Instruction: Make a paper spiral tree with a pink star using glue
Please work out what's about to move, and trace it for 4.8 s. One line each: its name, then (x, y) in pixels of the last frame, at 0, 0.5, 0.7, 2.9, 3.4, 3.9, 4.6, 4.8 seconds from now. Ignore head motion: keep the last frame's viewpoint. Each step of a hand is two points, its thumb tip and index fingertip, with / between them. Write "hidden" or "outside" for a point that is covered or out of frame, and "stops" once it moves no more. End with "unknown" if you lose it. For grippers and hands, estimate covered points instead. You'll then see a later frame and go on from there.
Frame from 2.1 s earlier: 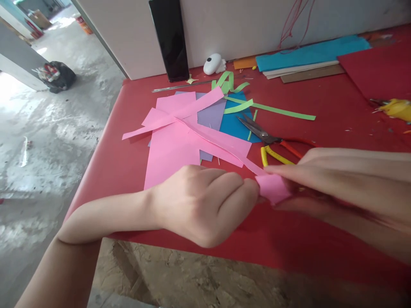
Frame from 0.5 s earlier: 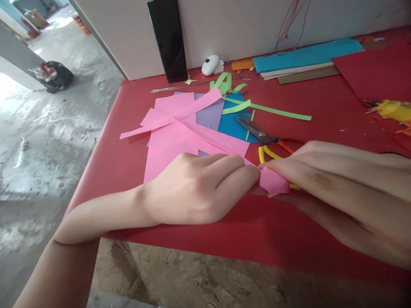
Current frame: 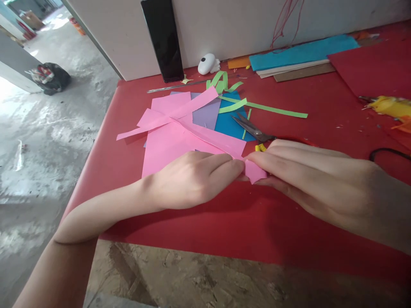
pink paper star: (255, 171) (253, 190) (257, 177) (251, 193) (253, 193) (259, 168) (255, 172) (253, 172)
left hand: (234, 169)/(229, 177) (243, 185)/(228, 194) (244, 182)/(228, 189) (234, 192)/(227, 194) (228, 179)/(233, 186) (244, 171)/(234, 172) (247, 180)/(227, 182) (236, 172)/(226, 183)
right hand: (266, 174)/(246, 173) (260, 190)/(252, 198) (264, 180)/(258, 176) (271, 188)/(284, 220) (272, 198)/(272, 199) (271, 159)/(260, 170) (280, 164)/(274, 189) (278, 165)/(274, 194)

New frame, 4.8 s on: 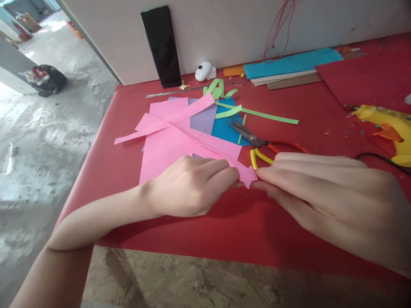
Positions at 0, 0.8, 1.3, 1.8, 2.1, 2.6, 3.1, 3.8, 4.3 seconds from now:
pink paper star: (247, 176) (249, 195) (247, 177) (247, 187) (246, 190) (245, 181) (244, 165) (241, 171) (252, 176)
left hand: (231, 177)/(223, 187) (228, 183)/(228, 188) (237, 183)/(227, 180) (233, 183)/(229, 191) (230, 185)/(228, 195) (238, 181)/(231, 179) (239, 171)/(227, 169) (217, 168)/(218, 182) (229, 170)/(229, 177)
right hand: (270, 170)/(267, 198) (267, 192)/(257, 188) (271, 182)/(269, 191) (268, 192)/(276, 211) (258, 189)/(269, 209) (257, 179)/(250, 185) (259, 163)/(259, 175) (257, 167)/(254, 181) (257, 186)/(260, 180)

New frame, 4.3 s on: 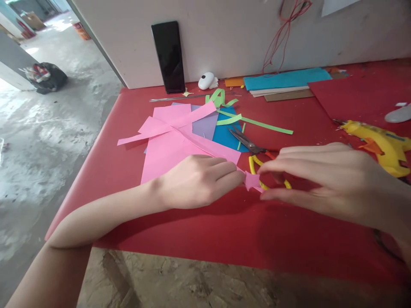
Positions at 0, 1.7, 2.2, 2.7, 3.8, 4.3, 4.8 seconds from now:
pink paper star: (252, 181) (257, 200) (249, 207) (254, 182) (248, 181) (247, 195) (248, 176)
left hand: (231, 174)/(230, 181) (236, 190)/(225, 204) (236, 198)/(223, 211) (251, 200)/(229, 193) (250, 187)/(226, 190) (232, 189)/(231, 208) (249, 184)/(230, 185)
right hand: (257, 190)/(260, 184) (263, 198)/(259, 206) unknown

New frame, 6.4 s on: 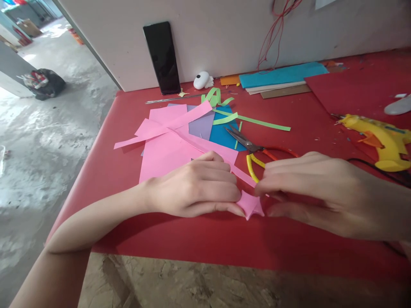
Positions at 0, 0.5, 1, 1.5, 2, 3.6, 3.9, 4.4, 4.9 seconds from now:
pink paper star: (250, 204) (246, 194) (244, 183) (249, 227) (254, 263) (209, 149) (210, 148) (206, 144) (200, 137)
scissors with red and yellow handles: (256, 151) (256, 151) (256, 151) (256, 151) (253, 152) (256, 148) (284, 144) (277, 150) (277, 150)
left hand: (249, 214)/(227, 213) (247, 201)/(229, 199) (244, 192)/(231, 186) (254, 221)/(242, 222) (265, 285)/(265, 250) (215, 152)/(209, 147) (214, 152)/(210, 148) (211, 147)/(213, 140) (209, 137)/(213, 141)
right hand: (261, 207)/(259, 210) (255, 193)/(266, 209) (261, 183)/(265, 200) (258, 180)/(252, 198) (244, 149)/(241, 155) (240, 143)/(244, 137) (267, 138)/(276, 134) (234, 136)/(239, 130) (234, 134)/(238, 139)

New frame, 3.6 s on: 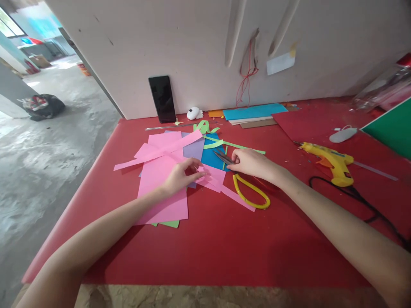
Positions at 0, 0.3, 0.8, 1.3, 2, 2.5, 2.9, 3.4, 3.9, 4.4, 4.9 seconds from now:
pink paper star: (200, 170) (201, 169) (198, 166) (192, 160) (204, 164) (204, 168) (198, 161) (194, 155) (196, 150) (196, 155) (196, 157)
scissors with red and yellow handles: (238, 169) (257, 167) (247, 172) stops
rolled green paper stick: (225, 158) (225, 158) (226, 159) (226, 160) (212, 179) (208, 181) (204, 177) (200, 173) (196, 169) (198, 169) (201, 170)
left hand: (206, 173)/(201, 168) (205, 173)/(202, 169) (203, 168)/(204, 162) (200, 160)/(204, 163) (227, 161)/(215, 172) (233, 166)/(218, 181) (221, 156)/(209, 170) (213, 154)/(202, 165) (213, 148)/(212, 153) (213, 152)/(204, 167) (217, 151)/(206, 162)
right hand: (227, 165)/(230, 160) (248, 161)/(255, 157) (222, 158)/(226, 153) (221, 157)/(225, 161) (205, 177)/(216, 189) (215, 175)/(240, 200) (212, 175)/(210, 193) (211, 180)/(207, 196) (211, 174)/(204, 186) (212, 174)/(215, 198) (220, 173)/(220, 193)

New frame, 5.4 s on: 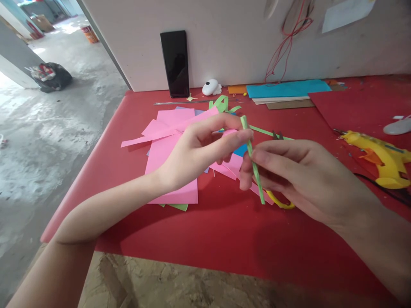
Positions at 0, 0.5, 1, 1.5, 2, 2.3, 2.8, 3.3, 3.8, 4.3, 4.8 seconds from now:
pink paper star: (230, 134) (215, 124) (223, 131) (231, 138) (240, 137) (245, 133) (257, 127) (260, 131) stops
rolled green paper stick: (253, 160) (243, 148) (236, 142) (247, 157) (253, 157) (255, 161) (258, 155) (258, 163) (255, 167) stops
left hand: (258, 132)/(241, 147) (242, 114)/(227, 137) (229, 113)/(221, 130) (256, 138)/(242, 151) (250, 154)/(249, 132) (255, 154)/(269, 118) (255, 143)/(287, 101) (251, 146)/(297, 109) (251, 146)/(289, 114) (252, 150)/(288, 114) (259, 155)/(295, 111)
right hand: (241, 153)/(241, 175) (240, 162)/(239, 186) (235, 166)/(238, 192) (244, 154)/(227, 158) (243, 154)/(232, 152) (247, 154)/(241, 160) (250, 152)/(251, 155) (240, 164)/(246, 159) (238, 170)/(242, 162) (235, 165)/(239, 155) (234, 164)/(235, 161)

